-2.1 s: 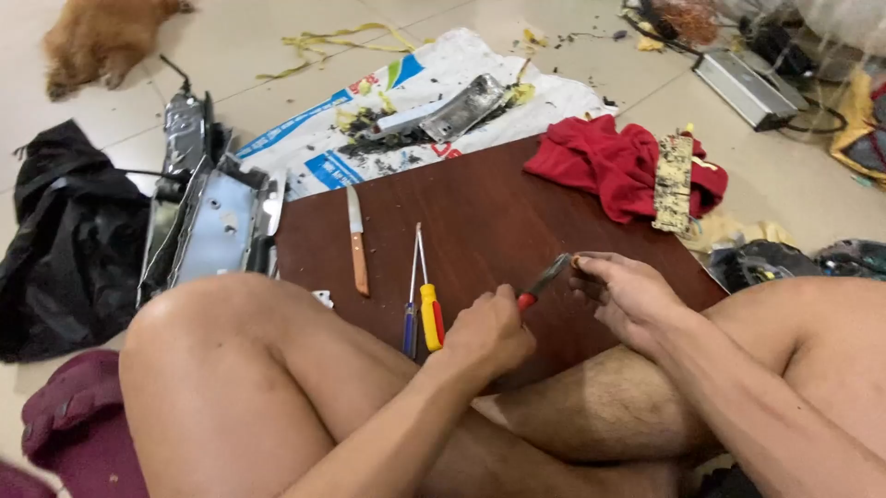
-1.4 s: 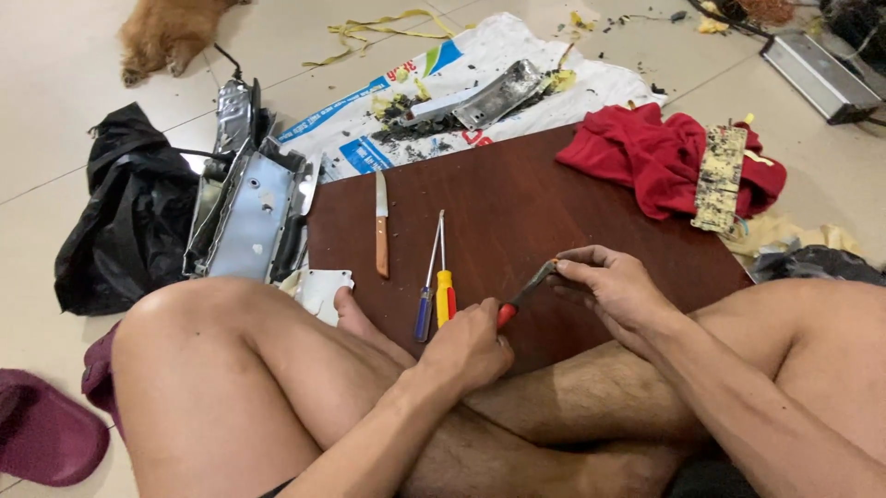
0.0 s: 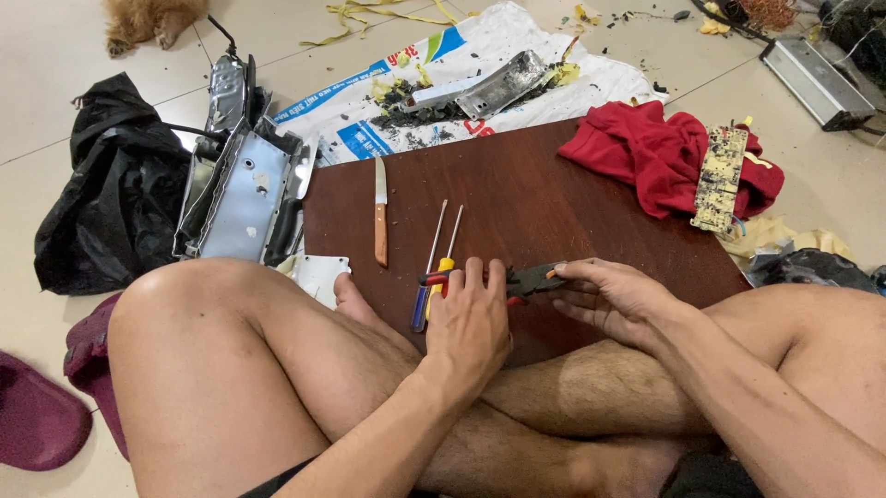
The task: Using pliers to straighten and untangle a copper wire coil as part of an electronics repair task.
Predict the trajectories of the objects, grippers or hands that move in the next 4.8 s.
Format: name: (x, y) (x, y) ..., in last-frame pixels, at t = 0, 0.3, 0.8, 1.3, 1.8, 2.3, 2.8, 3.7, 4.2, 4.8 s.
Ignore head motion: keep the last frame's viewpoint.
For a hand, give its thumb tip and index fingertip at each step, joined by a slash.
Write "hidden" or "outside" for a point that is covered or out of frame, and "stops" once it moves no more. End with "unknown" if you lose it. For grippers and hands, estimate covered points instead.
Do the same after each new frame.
red-handled pliers: (512, 284) (512, 285) (511, 284) (499, 270) (536, 228) (529, 240) (531, 239) (523, 285) (521, 283) (516, 277)
small copper wire coil: (551, 274) (548, 275) (547, 277) (527, 242) (541, 181) (523, 197) (530, 200) (560, 275) (575, 275) (584, 255)
left hand: (493, 317)/(493, 268) (491, 316)/(490, 274) (492, 323)/(491, 271) (492, 305)/(481, 281) (539, 258)/(539, 261) (539, 273)/(524, 267) (545, 266)/(527, 262) (491, 302)/(496, 285) (490, 304)/(499, 262) (501, 311)/(499, 279)
right hand: (555, 270)/(564, 270) (554, 269)/(559, 269) (550, 272)/(556, 270) (571, 248)/(559, 261) (489, 359)/(479, 303) (505, 329)/(495, 315) (489, 318)/(482, 316) (583, 247)/(573, 269) (578, 289)/(570, 278) (589, 264)/(586, 250)

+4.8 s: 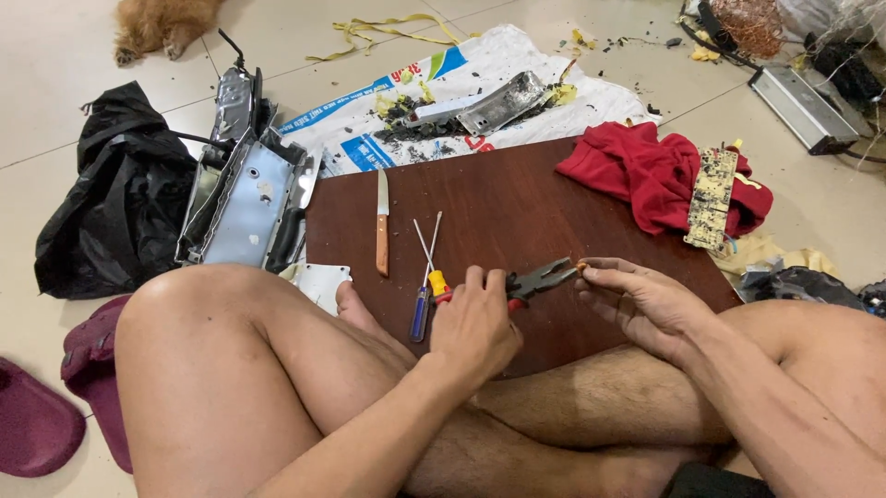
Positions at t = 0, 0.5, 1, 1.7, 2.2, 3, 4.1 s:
red-handled pliers: (516, 288) (521, 290) (534, 285) (539, 294) (535, 296) (532, 298) (535, 290)
small copper wire coil: (581, 267) (580, 267) (574, 282) (568, 293) stops
left hand: (501, 321)/(499, 289) (497, 320)/(499, 297) (508, 309)/(511, 274) (514, 303)/(516, 277) (512, 309)/(511, 292) (509, 314)/(508, 297) (514, 304)/(511, 292)
right hand: (587, 277)/(584, 263) (584, 276)/(581, 262) (581, 280)/(584, 269) (573, 291)/(577, 278) (570, 289)/(573, 279) stops

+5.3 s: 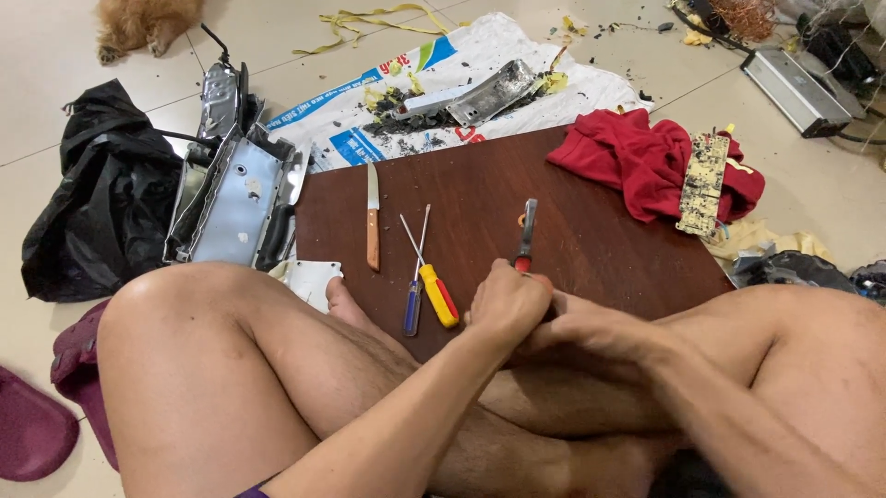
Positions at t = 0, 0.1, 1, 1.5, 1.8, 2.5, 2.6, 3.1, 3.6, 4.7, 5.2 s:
red-handled pliers: (523, 256) (526, 252) (521, 241) (532, 239) (533, 237) (540, 285) (544, 285) (534, 285) (544, 294) (530, 271) (496, 275)
small copper wire coil: (522, 219) (528, 213) (522, 205) (525, 207) (529, 206) (557, 249) (564, 251) (578, 249) (573, 251) (584, 241) (546, 258)
left hand: (530, 279)/(515, 275) (533, 270)/(517, 266) (526, 266)/(521, 269) (550, 261)/(522, 268) (552, 261)/(522, 269) (529, 315)/(527, 310) (537, 311)/(537, 314) (535, 318)/(522, 325) (552, 337)/(540, 314) (528, 284)/(511, 300) (487, 290)/(468, 293)
right hand: (499, 355)/(490, 292) (478, 347)/(467, 287) (484, 330)/(488, 280) (494, 314)/(501, 303) (507, 312)/(513, 303) (563, 262)/(564, 258) (569, 263)/(568, 262) (578, 258)/(578, 258) (580, 253)/(577, 256) (615, 253)/(605, 263) (562, 260)/(555, 264)

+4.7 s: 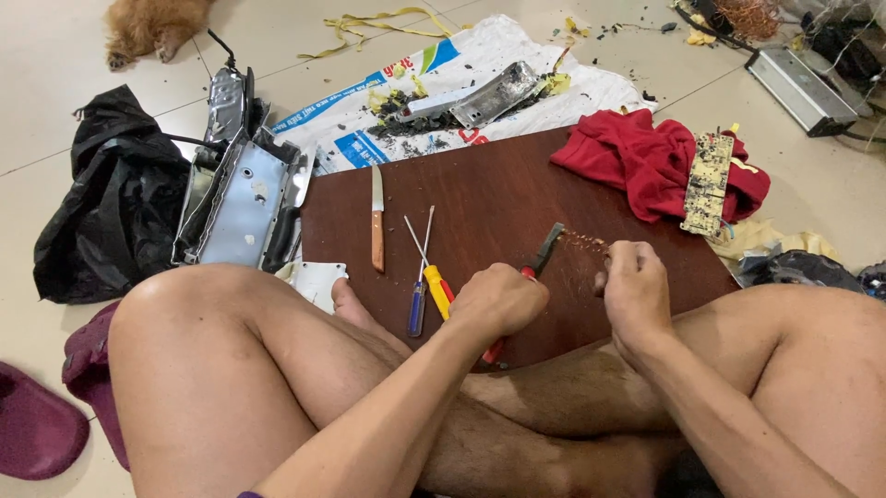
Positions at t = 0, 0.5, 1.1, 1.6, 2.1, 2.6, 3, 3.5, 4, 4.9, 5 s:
red-handled pliers: (533, 270) (499, 275) (445, 247) (440, 266) stops
small copper wire coil: (587, 241) (549, 257) (535, 263) (520, 295) (516, 293) (508, 290) (518, 295) (520, 294) (518, 290) stops
left hand: (531, 283)/(515, 299) (491, 290)/(472, 292) (459, 279)/(435, 262) (510, 298)/(514, 292) (512, 295)/(516, 315) (491, 290)/(494, 310) (520, 300)/(528, 299) (509, 299)/(515, 294) (509, 297)/(511, 294) stops
right hand: (618, 252)/(608, 262) (565, 259)/(558, 263) (558, 271)/(551, 273) (526, 295)/(522, 299) (520, 291)/(515, 297) (526, 291)/(519, 293) (530, 287)/(520, 291) (518, 301)/(518, 303) (516, 296)/(522, 296) (519, 294)/(516, 298) (522, 290)/(520, 289)

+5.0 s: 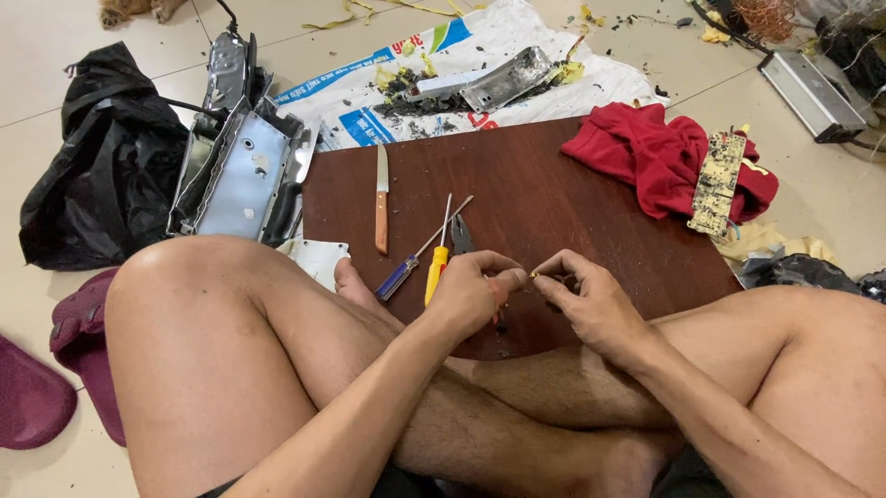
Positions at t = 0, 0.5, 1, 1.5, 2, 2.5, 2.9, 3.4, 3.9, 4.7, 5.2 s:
small copper wire coil: (533, 275) (531, 280) (533, 279) (535, 281) (528, 291) (530, 297) (518, 293) (513, 269) (509, 278) (520, 269) (504, 286)
left hand: (527, 284)/(523, 276) (527, 283)/(523, 285) (527, 285)/(527, 283) (530, 284)/(533, 288) (522, 294)/(523, 305) (514, 294)/(516, 298) (500, 282)/(503, 284) (509, 293)/(504, 277) (505, 290)/(496, 270) (517, 275)/(519, 273) (494, 284)/(497, 284)
right hand: (534, 279)/(531, 279) (533, 284)/(531, 279) (537, 278)/(532, 290) (538, 281)/(535, 290) (533, 295)/(537, 295) (535, 286)/(532, 291) (510, 263)/(509, 269) (523, 271)/(518, 278) (516, 289)/(513, 282) (524, 266)/(519, 274) (509, 297)/(515, 307)

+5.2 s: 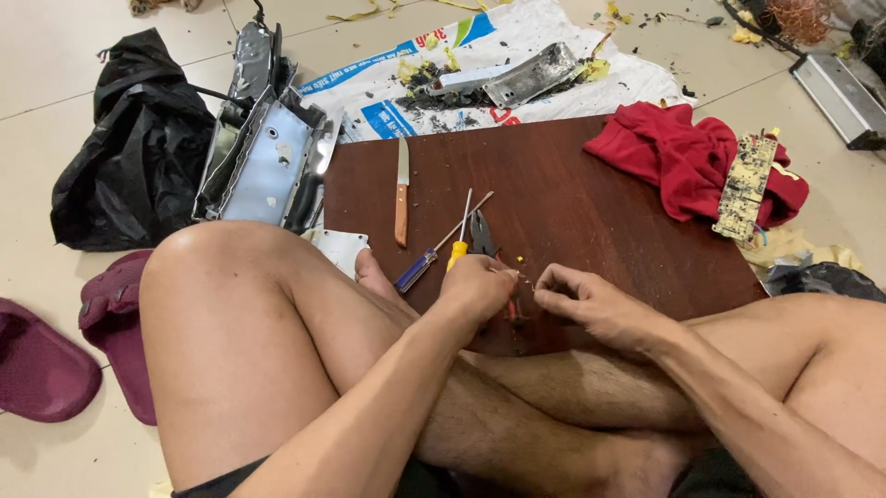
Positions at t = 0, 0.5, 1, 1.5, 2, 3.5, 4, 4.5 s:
small copper wire coil: (526, 282) (549, 288) (562, 293) (548, 285) (550, 292) (548, 289) (541, 290) (535, 292)
left hand: (517, 280)/(518, 280) (533, 299)/(530, 299) (545, 289)/(543, 293) (548, 291)/(547, 284) (551, 298)/(554, 287) (547, 287)/(541, 290) (535, 278)/(533, 287) (529, 284)/(515, 289)
right hand: (532, 293)/(537, 304) (566, 270)/(563, 274) (576, 277)/(574, 282) (554, 284)/(546, 300) (551, 287)/(559, 301) (552, 297)/(555, 297) (556, 282)/(558, 300) (543, 297)/(540, 301)

